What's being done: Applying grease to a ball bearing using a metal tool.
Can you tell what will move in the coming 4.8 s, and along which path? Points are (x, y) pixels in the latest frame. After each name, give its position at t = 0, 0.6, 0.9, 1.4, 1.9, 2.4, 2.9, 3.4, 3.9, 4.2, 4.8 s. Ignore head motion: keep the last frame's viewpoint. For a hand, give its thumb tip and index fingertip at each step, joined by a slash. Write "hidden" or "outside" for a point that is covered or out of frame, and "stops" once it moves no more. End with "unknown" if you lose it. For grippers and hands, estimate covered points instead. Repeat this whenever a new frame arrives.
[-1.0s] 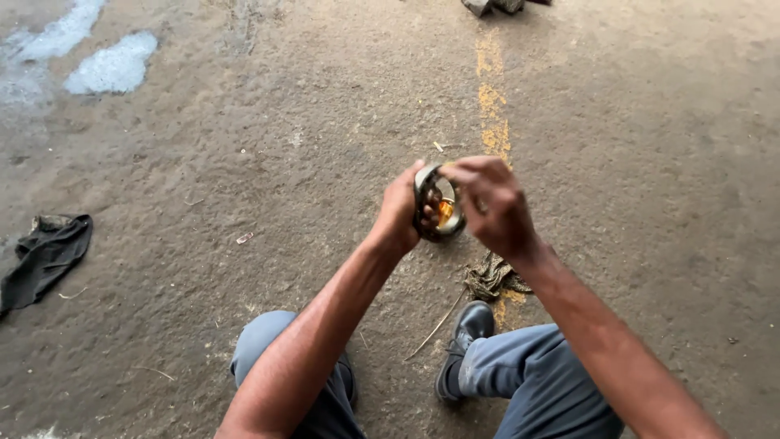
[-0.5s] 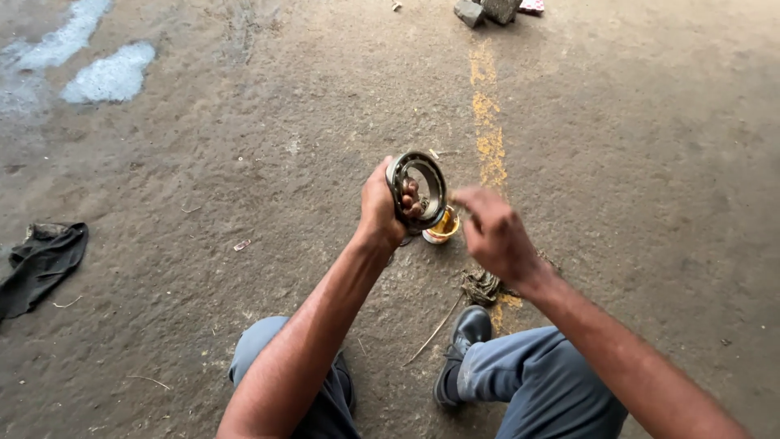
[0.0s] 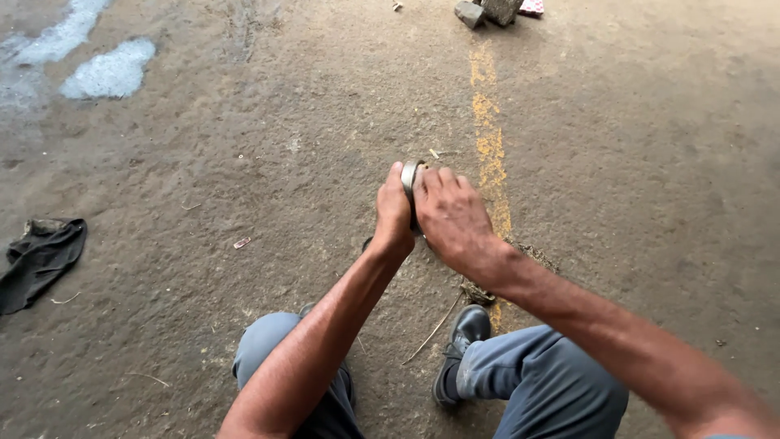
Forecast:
large steel ball bearing: (414, 195) (431, 203) (432, 203) (426, 201) (401, 182) (441, 199) (438, 190) (436, 193) (434, 195) (432, 196) (425, 194)
left hand: (396, 167)/(422, 178) (409, 163)/(426, 181) (414, 164)/(429, 182) (403, 162)/(427, 176) (375, 148)/(395, 162) (423, 167)/(448, 196) (417, 143)/(431, 174) (413, 163)/(421, 173) (410, 161)/(413, 176) (411, 161)/(414, 175) (404, 159)/(410, 175)
right hand: (435, 210)/(429, 179) (440, 204)/(419, 187) (446, 182)/(435, 170) (454, 197)/(442, 182) (439, 245)/(425, 205) (474, 187)/(461, 156) (471, 171)/(452, 170) (472, 164)/(454, 169) (494, 166)/(496, 162) (495, 153)/(484, 153) (462, 193)/(436, 164)

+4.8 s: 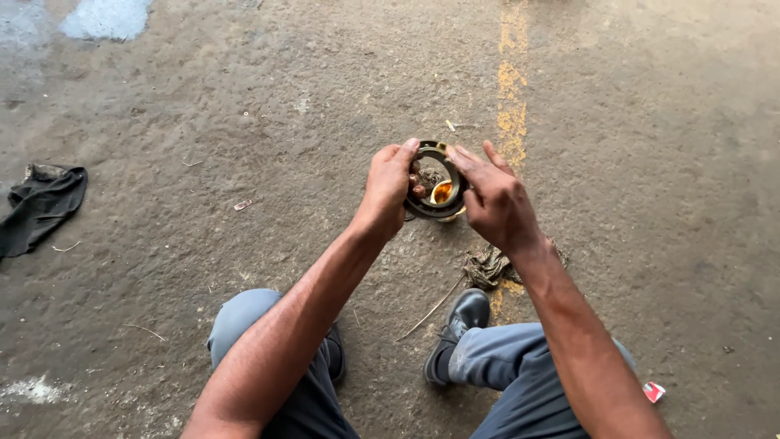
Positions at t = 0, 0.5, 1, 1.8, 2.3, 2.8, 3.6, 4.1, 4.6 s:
large steel ball bearing: (434, 180) (432, 177) (411, 159) (407, 150) (435, 155) (463, 183) (429, 157) (454, 153) (454, 202)
left hand: (413, 139)/(418, 158) (411, 141)/(418, 158) (385, 132)/(389, 142) (375, 127)/(384, 138) (393, 137)/(406, 138) (420, 148)/(449, 176) (392, 138)/(414, 152) (418, 139)/(435, 150) (446, 157)/(443, 176)
right hand: (476, 186)/(449, 150) (466, 187)/(443, 154) (450, 220)/(428, 182) (451, 205)/(436, 174) (479, 167)/(463, 163) (501, 159)/(487, 161) (465, 170)/(452, 175) (495, 159)/(480, 160) (488, 178)/(476, 191)

